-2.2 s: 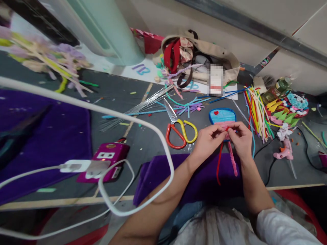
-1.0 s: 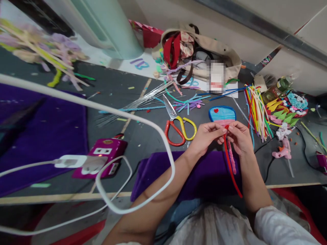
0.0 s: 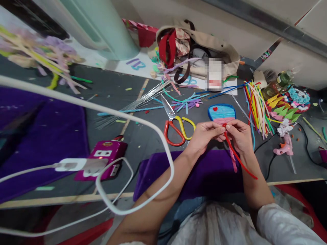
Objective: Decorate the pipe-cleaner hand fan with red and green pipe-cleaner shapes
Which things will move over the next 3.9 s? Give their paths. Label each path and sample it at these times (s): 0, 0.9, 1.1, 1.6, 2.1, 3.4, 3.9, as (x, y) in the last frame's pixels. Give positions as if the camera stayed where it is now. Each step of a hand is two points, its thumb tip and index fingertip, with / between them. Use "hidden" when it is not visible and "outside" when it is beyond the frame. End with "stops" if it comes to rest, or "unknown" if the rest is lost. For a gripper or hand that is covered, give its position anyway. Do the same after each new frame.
red pipe cleaner: (234, 152) (228, 154) (227, 154) (233, 151) (238, 143) (244, 119) (242, 116)
left hand: (227, 129)/(224, 130) (223, 133)/(222, 136) (223, 134)/(221, 137) (221, 126)/(217, 127) (218, 122)/(212, 123) (220, 125)/(217, 126) (219, 129)/(218, 130)
right hand: (226, 126)/(227, 127) (224, 131)/(223, 132) (224, 132)/(224, 133) (224, 126)/(223, 125) (217, 132)/(214, 125) (223, 126)/(221, 126) (221, 128)/(221, 132)

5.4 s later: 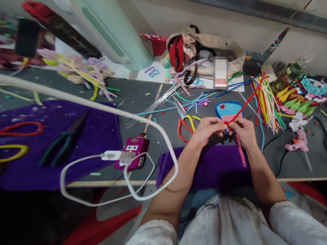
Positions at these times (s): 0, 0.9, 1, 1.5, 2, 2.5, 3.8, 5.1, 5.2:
red pipe cleaner: (244, 106) (245, 112) (246, 112) (253, 115) (256, 121) (227, 120) (228, 137) (228, 122) (226, 121)
right hand: (228, 123)/(229, 127) (232, 123)/(229, 121) (232, 123)/(229, 121) (231, 125)/(228, 123) (232, 124)/(228, 121) (232, 122)/(229, 122) (231, 118)/(232, 120) (230, 121)/(229, 123) (231, 120)/(229, 122)

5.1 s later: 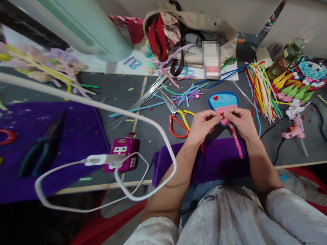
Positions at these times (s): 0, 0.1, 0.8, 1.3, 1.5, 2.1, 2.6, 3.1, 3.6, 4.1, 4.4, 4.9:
red pipe cleaner: (221, 115) (220, 113) (212, 131) (211, 132) (211, 132) (220, 118) (221, 116) (209, 132) (219, 116) (221, 114) (208, 134) (212, 132)

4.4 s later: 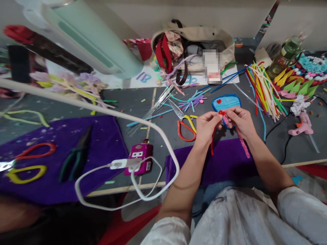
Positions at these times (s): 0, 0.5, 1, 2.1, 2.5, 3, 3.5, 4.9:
red pipe cleaner: (213, 135) (217, 133) (223, 133) (224, 133) (225, 134) (225, 133) (224, 133) (222, 112)
left hand: (223, 115)/(221, 118) (225, 115)/(222, 117) (226, 116)/(225, 118) (229, 120)/(225, 120) (227, 117)/(223, 117) (228, 116)/(224, 117) (225, 115)/(223, 114) (224, 112)/(221, 112)

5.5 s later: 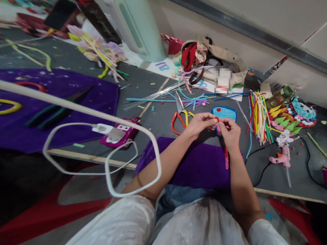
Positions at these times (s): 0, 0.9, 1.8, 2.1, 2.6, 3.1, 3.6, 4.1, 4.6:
red pipe cleaner: (217, 120) (218, 123) (218, 121) (218, 123) (217, 123) (216, 124) (216, 129) (216, 128) (217, 123)
left hand: (219, 120)/(217, 121) (219, 122)/(219, 121) (219, 120)/(217, 122) (219, 122)/(217, 123) (219, 125)/(217, 123) (215, 126)/(216, 126) (215, 132)/(216, 133) (214, 130)/(216, 130) (218, 126)/(218, 127)

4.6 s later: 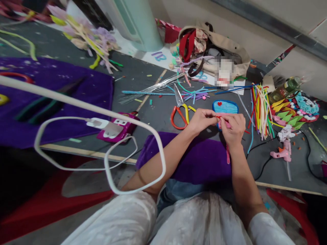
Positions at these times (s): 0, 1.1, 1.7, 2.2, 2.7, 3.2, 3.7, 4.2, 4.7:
left hand: (219, 121)/(219, 121) (221, 113)/(220, 115) (221, 117)/(219, 119) (220, 118)/(218, 120) (220, 122)/(218, 124) (219, 120)/(219, 121) (221, 121)/(219, 121) stops

